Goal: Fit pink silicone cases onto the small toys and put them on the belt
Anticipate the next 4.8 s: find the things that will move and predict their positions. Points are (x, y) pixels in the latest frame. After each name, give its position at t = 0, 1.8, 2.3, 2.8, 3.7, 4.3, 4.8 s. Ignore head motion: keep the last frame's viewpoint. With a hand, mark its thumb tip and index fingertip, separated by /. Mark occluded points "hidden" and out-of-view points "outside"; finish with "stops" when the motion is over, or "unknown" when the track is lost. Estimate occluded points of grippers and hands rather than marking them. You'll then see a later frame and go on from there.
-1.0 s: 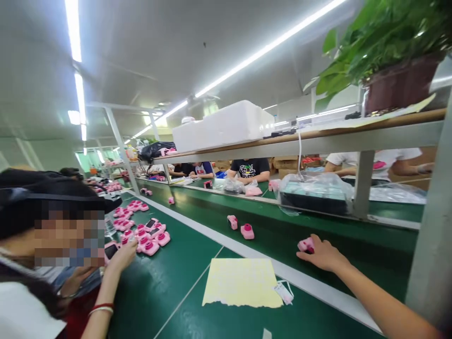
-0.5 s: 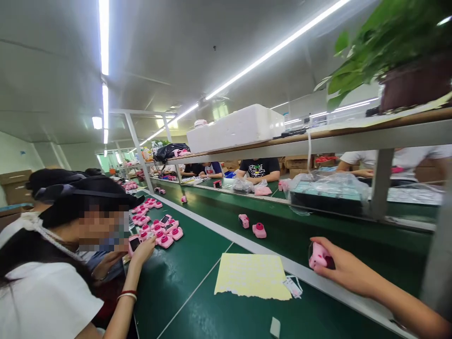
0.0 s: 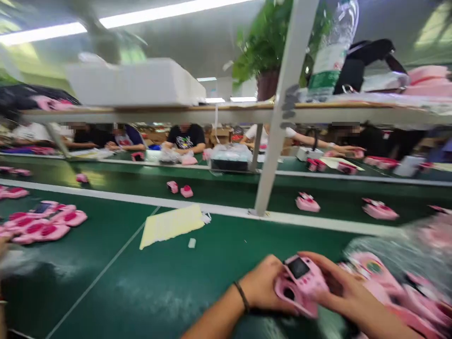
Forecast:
pink toy camera: (305, 274) (300, 300) (301, 304) (292, 296) (296, 298) (290, 298) (299, 296)
pink silicone case with bow: (293, 295) (303, 294) (306, 300) (296, 292) (298, 293) (294, 295) (302, 292)
left hand: (304, 320)/(296, 279) outside/(291, 279) outside/(296, 281) (311, 335)/(289, 276) (308, 331)/(292, 278) (301, 323)/(292, 279) (305, 312)/(297, 278)

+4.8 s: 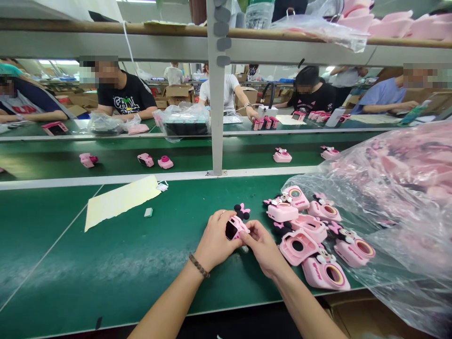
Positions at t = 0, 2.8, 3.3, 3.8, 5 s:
pink toy camera: (236, 228) (250, 156) stops
pink silicone case with bow: (238, 225) (249, 157) stops
pink toy camera: (165, 162) (165, 162) (165, 162) (165, 162) (182, 157)
pink silicone case with bow: (282, 211) (282, 211) (282, 211) (282, 211) (223, 212)
left hand: (240, 238)/(237, 216) (232, 219)/(224, 230) (234, 220)/(226, 231) (234, 219)/(226, 231) (228, 224)/(220, 200)

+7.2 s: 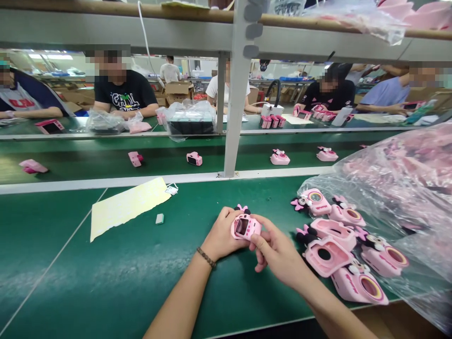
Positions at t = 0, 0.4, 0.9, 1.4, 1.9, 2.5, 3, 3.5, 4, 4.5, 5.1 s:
pink toy camera: (246, 227) (243, 227) (250, 227) (252, 226) (251, 224) (260, 187) (262, 157) (272, 155) stops
pink silicone case with bow: (240, 224) (241, 224) (246, 223) (248, 221) (248, 219) (260, 189) (263, 158) (272, 156) stops
pink toy camera: (194, 158) (194, 158) (194, 158) (194, 158) (194, 158) (194, 158) (194, 158) (194, 158) (194, 158) (217, 152) (263, 217)
pink silicone case with bow: (327, 256) (327, 256) (327, 256) (327, 256) (327, 256) (327, 256) (327, 256) (317, 248) (253, 226) (252, 225) (246, 225)
left hand: (250, 243)/(247, 216) (251, 248)/(244, 215) (250, 239)/(245, 214) (247, 233)/(244, 213) (254, 236)/(242, 213) (249, 228)/(238, 209) (239, 222)/(238, 210) (250, 227)/(248, 215) (252, 241)/(247, 221) (251, 246)/(245, 221) (252, 241)/(248, 220)
right hand: (250, 231)/(247, 216) (253, 232)/(243, 217) (252, 226)/(248, 213) (254, 221)/(255, 219) (261, 212)/(254, 209) (253, 186)/(261, 184) (255, 155)/(268, 154) (330, 270)/(305, 233) (259, 200)/(249, 189) (222, 162)/(214, 151) (278, 232)/(255, 208)

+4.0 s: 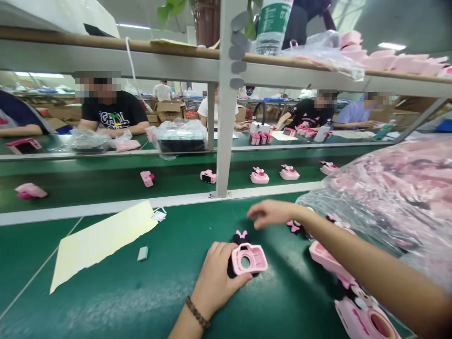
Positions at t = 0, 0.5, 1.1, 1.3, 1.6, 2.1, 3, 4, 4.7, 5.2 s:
pink toy camera: (208, 176) (209, 175) (260, 258) (254, 266) (248, 266) (249, 263) (229, 247) (252, 176) stops
pink silicone case with bow: (249, 259) (248, 259) (241, 259) (245, 262) (243, 259) (247, 257) (228, 241) (251, 177) stops
pink silicone case with bow: (310, 221) (310, 221) (310, 221) (310, 221) (310, 221) (310, 221) (310, 221) (310, 221) (307, 218) (240, 249)
left hand: (249, 278)/(242, 253) (248, 284)/(240, 252) (249, 278)/(243, 251) (251, 285)/(245, 252) (250, 287)/(246, 249) (251, 284)/(246, 248) (237, 255)/(222, 230) (236, 252)/(231, 235) (245, 263)/(242, 241) (241, 269)/(232, 234)
right hand: (253, 225)/(242, 213) (214, 182)/(205, 171) (277, 270)/(251, 238) (266, 281)/(242, 251) (266, 277)/(241, 253) (262, 273)/(242, 244) (235, 249)/(240, 238) (244, 174)/(256, 168) (306, 223)/(296, 210) (222, 213)/(220, 210)

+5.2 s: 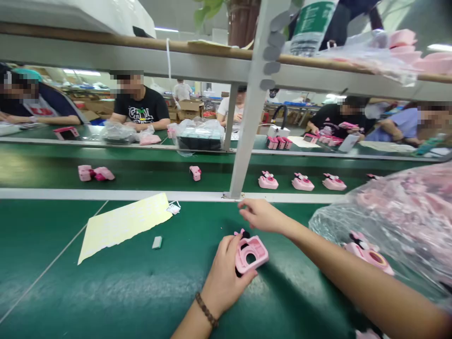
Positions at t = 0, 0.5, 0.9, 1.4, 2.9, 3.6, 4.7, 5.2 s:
pink toy camera: (195, 172) (195, 170) (238, 232) (256, 264) (258, 252) (265, 181) stops
pink silicone case with bow: (251, 254) (245, 264) (254, 262) (249, 258) (258, 247) (265, 182) stops
pink toy camera: (103, 173) (103, 173) (103, 173) (103, 173) (103, 173) (103, 173) (103, 173) (123, 174)
pink silicone case with bow: (365, 285) (365, 285) (365, 285) (365, 285) (365, 285) hidden (266, 271) (269, 273)
left hand: (252, 275)/(245, 238) (247, 279)/(246, 248) (249, 276)/(250, 245) (252, 281)/(252, 249) (260, 275)/(252, 240) (254, 258)/(246, 240) (266, 289)/(261, 266) unknown
right hand: (235, 215)/(233, 211) (191, 180)/(191, 171) (246, 245)/(228, 220) (270, 277)/(244, 253) (280, 245)/(253, 247) (260, 193)/(269, 181) (177, 207)/(165, 190) (134, 182)/(125, 179)

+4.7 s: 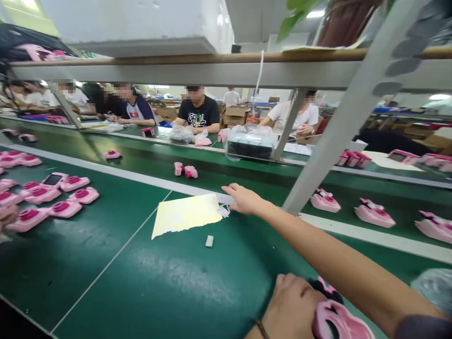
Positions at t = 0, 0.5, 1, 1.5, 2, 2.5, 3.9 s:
pink toy camera: (191, 171) (190, 169) (227, 174) (346, 252) (374, 263) (381, 275) outside
pink silicone case with bow: (340, 322) (343, 325) (345, 328) (343, 322) (352, 324) (360, 328) (359, 328)
right hand: (231, 209)/(222, 189) (193, 176)/(187, 173) (229, 179)/(228, 176) (334, 245)/(336, 247) (362, 282)/(336, 238) (349, 282)/(325, 242) outside/(341, 303)

